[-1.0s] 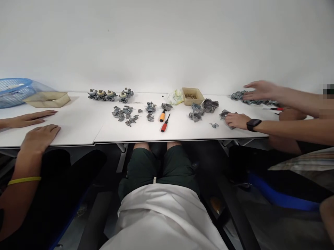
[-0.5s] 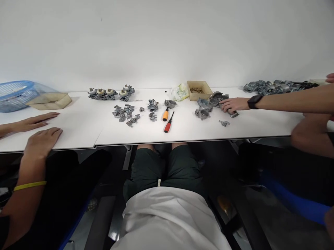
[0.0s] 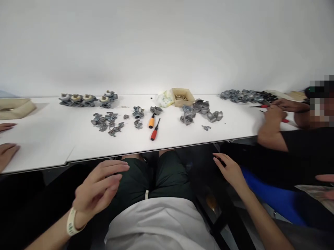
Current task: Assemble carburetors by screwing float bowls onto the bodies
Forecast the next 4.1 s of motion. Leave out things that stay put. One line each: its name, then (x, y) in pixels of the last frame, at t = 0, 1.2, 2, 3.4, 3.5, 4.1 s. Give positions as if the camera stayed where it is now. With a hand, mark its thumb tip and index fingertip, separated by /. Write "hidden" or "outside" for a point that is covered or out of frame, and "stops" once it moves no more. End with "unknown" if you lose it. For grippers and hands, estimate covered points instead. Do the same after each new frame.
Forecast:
small gray metal fitting: (206, 128) (243, 126) (138, 127) hidden hidden hidden
right hand: (214, 158)/(212, 156) (244, 126)/(234, 128) (136, 132)/(137, 124) (122, 149)/(120, 143) (132, 160)/(128, 154) (102, 141)/(109, 118)

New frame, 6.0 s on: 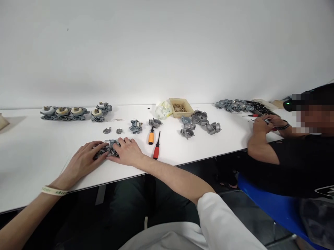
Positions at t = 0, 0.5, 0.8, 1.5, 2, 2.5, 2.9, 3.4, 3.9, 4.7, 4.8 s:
red-handled screwdriver: (157, 149) (157, 149) (157, 149) (157, 149) (157, 149) (157, 149) (157, 149) (157, 149) (157, 144) (165, 142) (165, 142)
pile of small gray metal parts: (108, 149) (115, 152) stops
left hand: (107, 152)/(109, 142) (137, 212)/(143, 217) (143, 213)/(148, 214) (151, 211)/(155, 212) (153, 205)/(156, 211) (152, 206)/(156, 211) (152, 207)/(155, 211) (169, 201)/(164, 213) (149, 140)/(151, 135) (138, 128)/(131, 114) (139, 128)/(131, 114)
right hand: (107, 157)/(115, 144) (121, 163)/(124, 159) (121, 154)/(124, 150) (137, 143)/(133, 148) (143, 137)/(137, 143) (145, 142)/(140, 147) (143, 151)/(135, 159) (162, 122)/(159, 123) (165, 155)/(152, 156) (201, 136)/(198, 133) (202, 136)/(201, 133)

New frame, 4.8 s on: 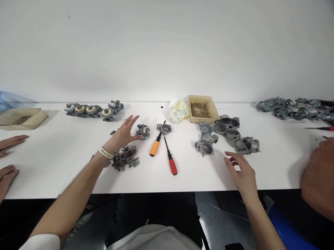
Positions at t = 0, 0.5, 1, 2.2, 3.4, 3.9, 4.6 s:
carburetor body with white float: (142, 131) (143, 131) (143, 172) (179, 184) (195, 193) (194, 198) (184, 193)
gray metal float bowl: (204, 147) (204, 147) (207, 150) (200, 180) (206, 188) (205, 195) (194, 191)
left hand: (144, 136)/(138, 117) (147, 139)/(146, 125) (151, 194)/(136, 161) (192, 198)/(177, 174) (216, 219)/(200, 173) (214, 223)/(201, 177) (202, 214)/(188, 176)
right hand: (225, 159)/(224, 153) (213, 160)/(214, 150) (202, 153)/(209, 147) (200, 190)/(187, 172) (216, 196)/(201, 180) (216, 199)/(200, 189) (202, 198)/(188, 182)

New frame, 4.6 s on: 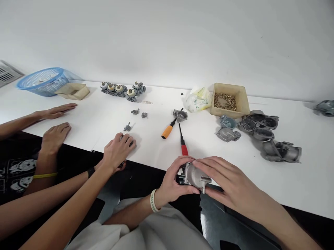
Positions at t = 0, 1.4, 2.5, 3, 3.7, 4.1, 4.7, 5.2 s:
carburetor body with white float: (187, 175) (198, 160) (185, 164) (186, 165) (181, 158) (176, 157) (175, 151) (175, 151)
gray metal float bowl: (197, 176) (205, 170) (185, 160) (186, 161) (179, 153) (174, 153) (174, 148) (174, 148)
small brass screw: hidden hidden hidden hidden hidden hidden (228, 96) (184, 158)
left hand: (201, 198)/(194, 160) (188, 173)/(184, 144) (183, 159)/(182, 149) (189, 164)/(185, 150) (177, 152)/(176, 144) (170, 150)/(170, 144) (174, 148)/(172, 141) (178, 151)/(173, 142)
right hand: (204, 184)/(192, 164) (202, 174)/(204, 154) (192, 172)/(194, 161) (196, 173)/(195, 164) (220, 143)/(217, 138) (223, 100)/(226, 100) (227, 97)/(229, 98) (186, 158)/(186, 159)

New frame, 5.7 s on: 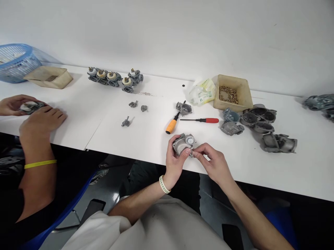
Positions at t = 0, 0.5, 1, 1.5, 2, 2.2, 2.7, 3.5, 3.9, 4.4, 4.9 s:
red-handled screwdriver: (205, 120) (205, 120) (205, 120) (208, 123) (200, 188) (197, 187) (199, 192) (183, 191) (188, 205) (196, 190) (201, 178)
carburetor body with white float: (184, 147) (181, 145) (163, 148) (148, 148) (144, 153) (144, 153) (149, 156) (146, 154) (137, 159) (145, 155) (150, 153)
gray metal float bowl: (183, 144) (181, 142) (161, 144) (146, 145) (144, 150) (144, 150) (150, 152) (148, 152) (141, 161) (148, 154) (152, 152)
small brass screw: (192, 152) (190, 145) (167, 149) (154, 148) (155, 155) (155, 154) hidden hidden hidden hidden hidden
left hand: (189, 148)/(180, 137) (184, 144)/(179, 135) (156, 140)/(163, 136) (141, 144)/(145, 137) (145, 153)/(141, 142) (147, 153)/(141, 142) (155, 158)/(145, 145) (151, 156)/(142, 145) (146, 168)/(131, 153) (153, 161)/(139, 147) (157, 157)/(146, 145)
right hand: (193, 153)/(195, 155) (189, 146)/(194, 149) (192, 135)/(190, 136) (211, 127)/(212, 123) (211, 194)/(200, 183) (208, 194)/(199, 183) (218, 200)/(212, 195) (201, 214)/(196, 198) (203, 227)/(193, 213) (212, 199)/(214, 196) (215, 195)/(212, 182)

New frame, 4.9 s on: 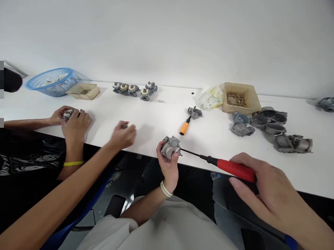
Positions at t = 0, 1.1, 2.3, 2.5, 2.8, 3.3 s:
red-handled screwdriver: (218, 162) (214, 178) (220, 178) (221, 180) (221, 181) (214, 146)
carburetor body with white float: (170, 149) (159, 149) (158, 153) (160, 153) (162, 152) (174, 144)
gray metal float bowl: (171, 147) (163, 152) (163, 156) (165, 156) (167, 155) (173, 142)
left hand: (176, 151)/(165, 142) (175, 165)/(153, 151) (180, 166)/(154, 154) (176, 165)/(152, 152) (180, 167)/(155, 150) (170, 142)/(168, 136)
right hand: (232, 174)/(228, 166) (225, 192)/(226, 196) (236, 189)/(237, 188) (246, 199)/(232, 185) (228, 186)/(235, 194) (220, 150)/(223, 144)

